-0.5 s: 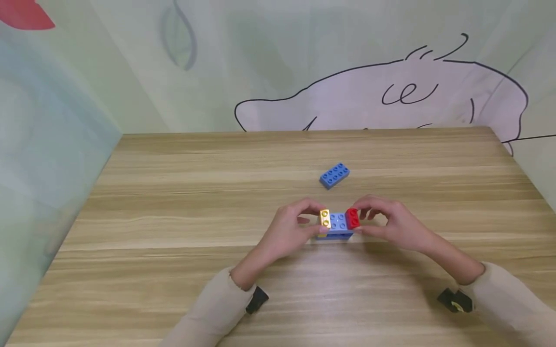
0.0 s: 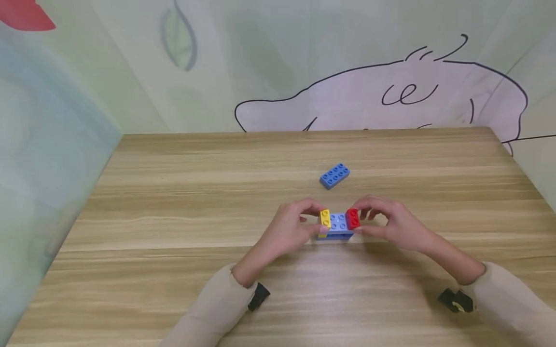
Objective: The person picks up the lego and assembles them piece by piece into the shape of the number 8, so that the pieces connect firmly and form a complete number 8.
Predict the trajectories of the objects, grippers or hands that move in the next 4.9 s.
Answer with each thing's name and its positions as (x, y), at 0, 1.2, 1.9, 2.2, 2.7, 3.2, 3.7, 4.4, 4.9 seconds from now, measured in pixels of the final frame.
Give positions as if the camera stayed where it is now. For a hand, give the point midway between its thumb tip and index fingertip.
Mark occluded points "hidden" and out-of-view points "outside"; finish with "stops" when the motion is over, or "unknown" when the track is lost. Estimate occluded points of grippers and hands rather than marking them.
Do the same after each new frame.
blue 2x4 lego brick: (334, 175) (334, 175) (335, 178) (340, 183) (354, 185) (346, 212) (342, 215) stops

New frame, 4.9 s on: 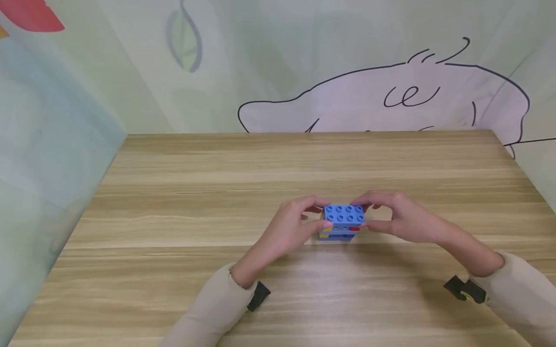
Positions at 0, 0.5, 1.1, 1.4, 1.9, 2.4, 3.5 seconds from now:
blue 2x4 lego brick: (344, 215) (344, 214) (344, 215) (343, 215) (343, 215) (343, 215) (322, 186)
blue, yellow and red lego assembly: (339, 231) (339, 231) (339, 231) (339, 231) (339, 231) (339, 231) (322, 211)
left hand: (320, 213) (320, 214) (319, 213) (319, 215) (319, 214) (319, 214) (296, 192)
right hand: (344, 216) (345, 216) (346, 215) (345, 215) (343, 215) (344, 215) (325, 192)

